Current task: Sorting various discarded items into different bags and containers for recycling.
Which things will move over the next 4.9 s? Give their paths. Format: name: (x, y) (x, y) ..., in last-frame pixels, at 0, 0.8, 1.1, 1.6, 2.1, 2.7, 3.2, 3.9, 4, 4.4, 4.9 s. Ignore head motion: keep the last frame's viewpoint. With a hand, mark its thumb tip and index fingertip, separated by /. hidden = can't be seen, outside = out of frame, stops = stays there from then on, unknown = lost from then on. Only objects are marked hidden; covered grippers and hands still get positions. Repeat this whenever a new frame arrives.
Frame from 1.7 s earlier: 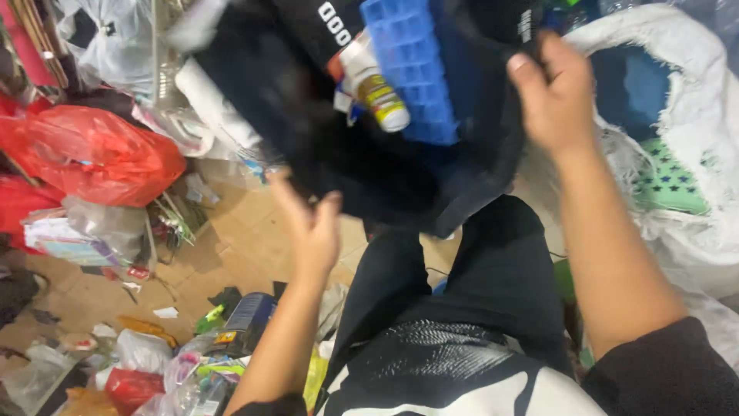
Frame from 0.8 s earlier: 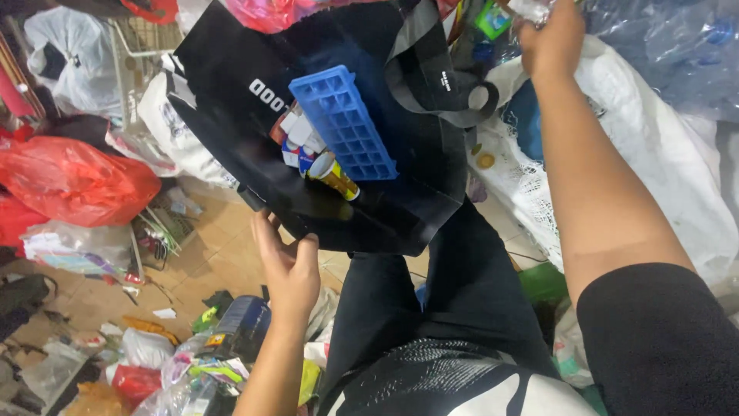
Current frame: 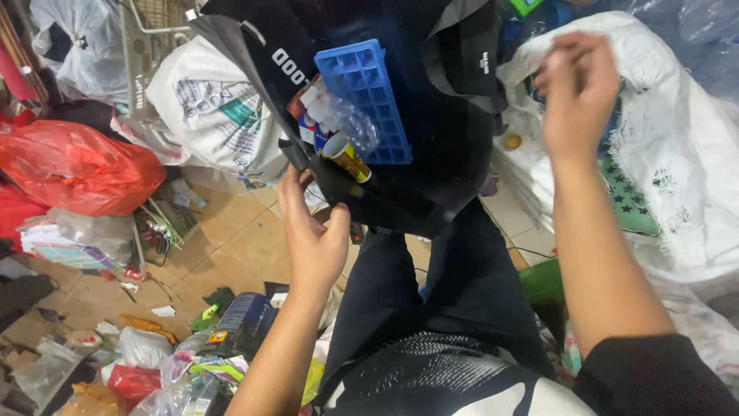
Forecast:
black tote bag: (369, 116) (363, 112) (363, 115) (367, 104) (359, 105) (359, 108) (347, 102) (358, 108) (359, 112) (347, 104) (353, 106)
brown Choco ice cream lid: hidden outside (563, 61) (390, 140) (354, 111) stops
green shampoo bottle: (525, 5) (525, 5) (525, 5) (525, 5) outside (414, 146) (367, 170) stops
crushed blue plastic bottle: hidden hidden hidden (577, 14) (577, 14) (577, 14) outside (415, 160) stops
crushed clear plastic bottle: hidden hidden hidden hidden hidden hidden hidden hidden hidden outside (534, 57)
left hand: (336, 206)/(299, 154) (344, 205)/(304, 158) (347, 202)/(307, 156) (345, 202)/(303, 160) (344, 203)/(309, 165) (351, 195)/(310, 162) (347, 197)/(309, 160) (349, 197)/(312, 164) (349, 198)/(312, 165) (347, 194)/(310, 162) (346, 192)/(306, 160)
right hand: (548, 59)/(551, 51) (607, 2)/outside (582, 126)/(583, 113) (476, 179)/(477, 154) (510, 11)/outside (498, 131)/(517, 92) (491, 27)/outside (518, 37)/(520, 30) (527, 8)/outside (503, 49)/(521, 20) (571, 74)/(616, 12)

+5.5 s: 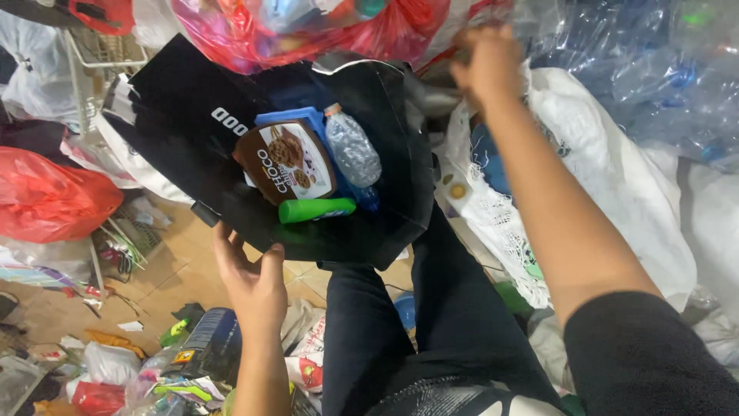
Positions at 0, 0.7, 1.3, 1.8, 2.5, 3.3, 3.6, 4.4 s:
blue round cap: hidden hidden hidden (460, 66) (443, 99) (461, 81) (472, 71) (293, 134)

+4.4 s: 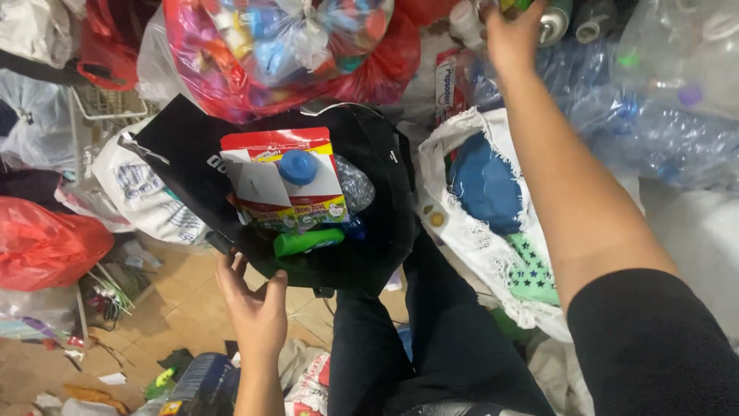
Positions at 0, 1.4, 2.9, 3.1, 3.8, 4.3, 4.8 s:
black tote bag: (283, 191) (280, 185) (279, 190) (285, 190) (262, 203) (231, 218) (220, 220)
small yellow drink can: (512, 7) (328, 242) stops
small white plastic bottle: (465, 22) (469, 30) (361, 206) stops
green snack canister: (504, 13) (504, 13) (355, 181) (286, 220) stops
Pepsodent toothpaste box: (450, 83) (450, 83) (450, 83) (450, 83) (450, 83) (390, 76) (397, 144)
left hand: (280, 271)/(231, 241) (282, 257)/(235, 232) (278, 259)/(233, 233) (277, 263)/(231, 237) (245, 293)/(209, 266) (211, 323)/(173, 281) (203, 309)/(162, 269)
right hand: (492, 7)/outside (472, 27)/outside (410, 168)/(415, 118) (423, 104)/(428, 86) (462, 121)/(460, 119) (400, 88)/(408, 35) (436, 152)/(443, 147)

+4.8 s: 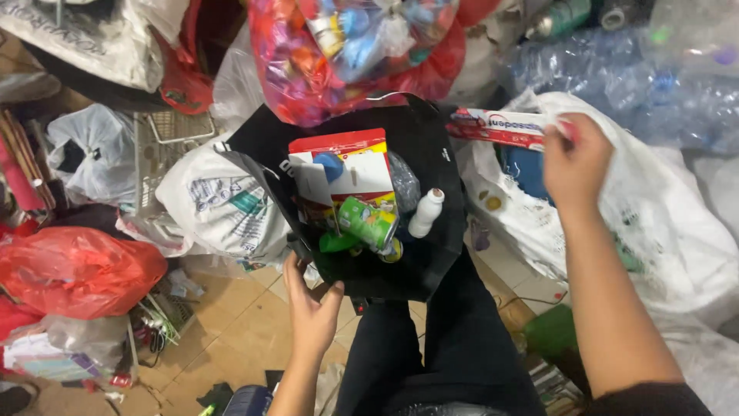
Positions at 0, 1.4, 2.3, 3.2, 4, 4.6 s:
black tote bag: (352, 202) (360, 183) (369, 181) (372, 183) (377, 187) (366, 172)
Pepsodent toothpaste box: (508, 128) (316, 212) stops
teal aerosol can: (560, 17) (544, 30) (548, 33) (504, 111) (348, 187) (348, 187)
small clear plastic bottle: (615, 13) (615, 13) (615, 13) (615, 13) (615, 13) (568, 25)
left hand: (338, 285)/(302, 248) (369, 266)/(336, 238) (370, 260)/(337, 233) (372, 256)/(332, 226) (373, 260)/(341, 230) (379, 242)/(340, 212)
right hand: (549, 130)/(555, 125) (564, 30)/outside (570, 56)/(582, 24) (534, 109)/(527, 105) (485, 154)/(482, 144) (563, 41)/(578, 1)

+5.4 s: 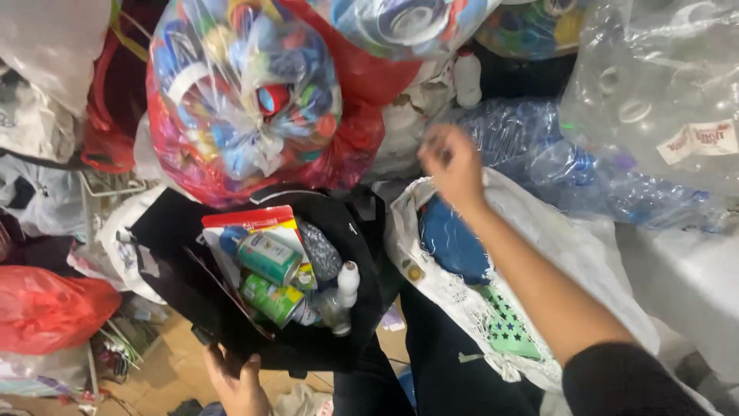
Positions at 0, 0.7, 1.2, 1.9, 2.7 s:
black tote bag: (260, 277) (271, 286) (228, 332) outside (359, 343)
crushed clear plastic bottle: (321, 251) (321, 251) (321, 251) (395, 307) hidden
flattened red and yellow carton: (256, 233) (256, 233) (256, 233) (314, 276) hidden
small white plastic bottle: (348, 284) (348, 284) (348, 284) (382, 354) hidden
green snack canister: (273, 298) (273, 298) (273, 298) (244, 363) hidden
Pepsodent toothpaste box: (229, 289) (229, 289) (229, 289) (181, 355) hidden
teal aerosol can: (269, 257) (269, 257) (269, 257) (255, 276) hidden
small clear plastic bottle: (331, 312) (331, 312) (331, 312) (317, 356) hidden
white bottle with red cap: (466, 79) (401, 193) (279, 259) (76, 414) hidden
left hand: (256, 354)/(220, 321) (254, 359)/(216, 332) (194, 399)/(162, 373) outside (354, 413)/(344, 369)
right hand: (426, 153)/(430, 135) (397, 211)/(416, 166) (316, 297)/(326, 277) outside (358, 378)/(385, 358)

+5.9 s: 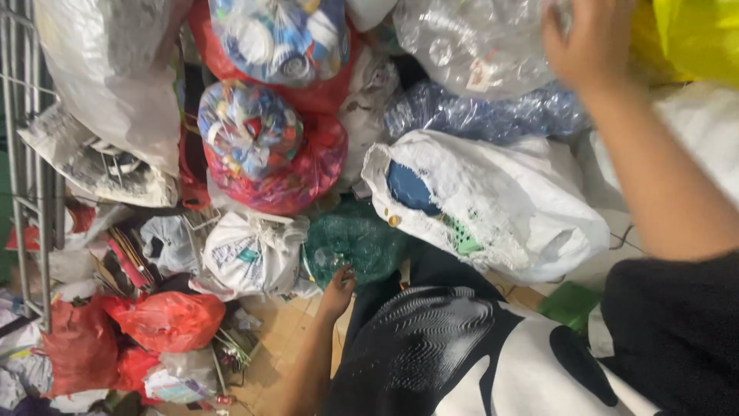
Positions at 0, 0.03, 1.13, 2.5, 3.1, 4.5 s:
frayed white woven sack: (491, 202) (491, 202) (491, 202) (470, 226) (474, 236) (456, 255)
green basket with star holes: (463, 235) (463, 235) (479, 249) (469, 258) (476, 262) (506, 261)
left hand: (354, 280)/(348, 266) (353, 281)/(348, 267) (342, 290)/(341, 276) (388, 269)/(377, 273) (408, 283)/(404, 281) (400, 283)/(394, 282)

